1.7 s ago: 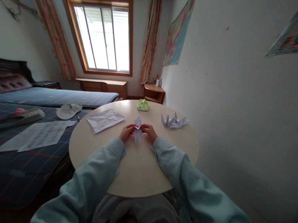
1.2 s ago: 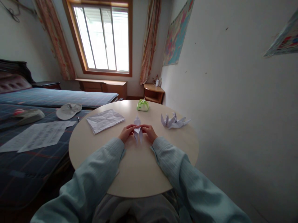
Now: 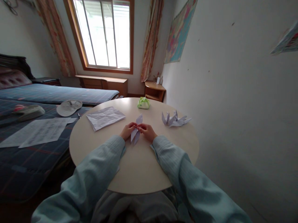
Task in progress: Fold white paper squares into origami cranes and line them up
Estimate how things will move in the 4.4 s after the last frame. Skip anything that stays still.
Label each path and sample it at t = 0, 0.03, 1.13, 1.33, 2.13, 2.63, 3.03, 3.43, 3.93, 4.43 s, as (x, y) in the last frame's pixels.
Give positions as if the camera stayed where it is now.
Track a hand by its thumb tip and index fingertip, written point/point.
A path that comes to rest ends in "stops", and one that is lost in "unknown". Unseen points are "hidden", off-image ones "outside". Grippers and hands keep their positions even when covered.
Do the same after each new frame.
partly folded white paper crane: (136, 130) (136, 130) (137, 121) (138, 119) (141, 123) (141, 121) (140, 121) (140, 120) stops
left hand: (136, 127)/(138, 127) (136, 127)/(138, 127) (137, 123)/(134, 118) (137, 122)/(136, 121) (138, 124)/(139, 121) (138, 123)/(137, 122) (138, 123)/(138, 123) (138, 122)/(137, 123) (137, 122)/(137, 124) (137, 122)/(137, 126)
right hand: (137, 128)/(136, 128) (137, 128)/(136, 128) (138, 125)/(139, 124) (140, 123)/(141, 123) (140, 124)/(141, 121) (140, 123)/(141, 122) (139, 124)/(140, 122) (140, 123)/(141, 124) stops

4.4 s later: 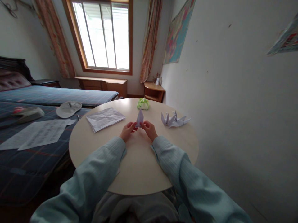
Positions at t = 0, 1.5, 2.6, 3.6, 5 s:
left hand: (136, 123)/(136, 127) (137, 124)/(137, 127) (137, 124)/(137, 128) (138, 125)/(137, 127) (140, 129)/(138, 128)

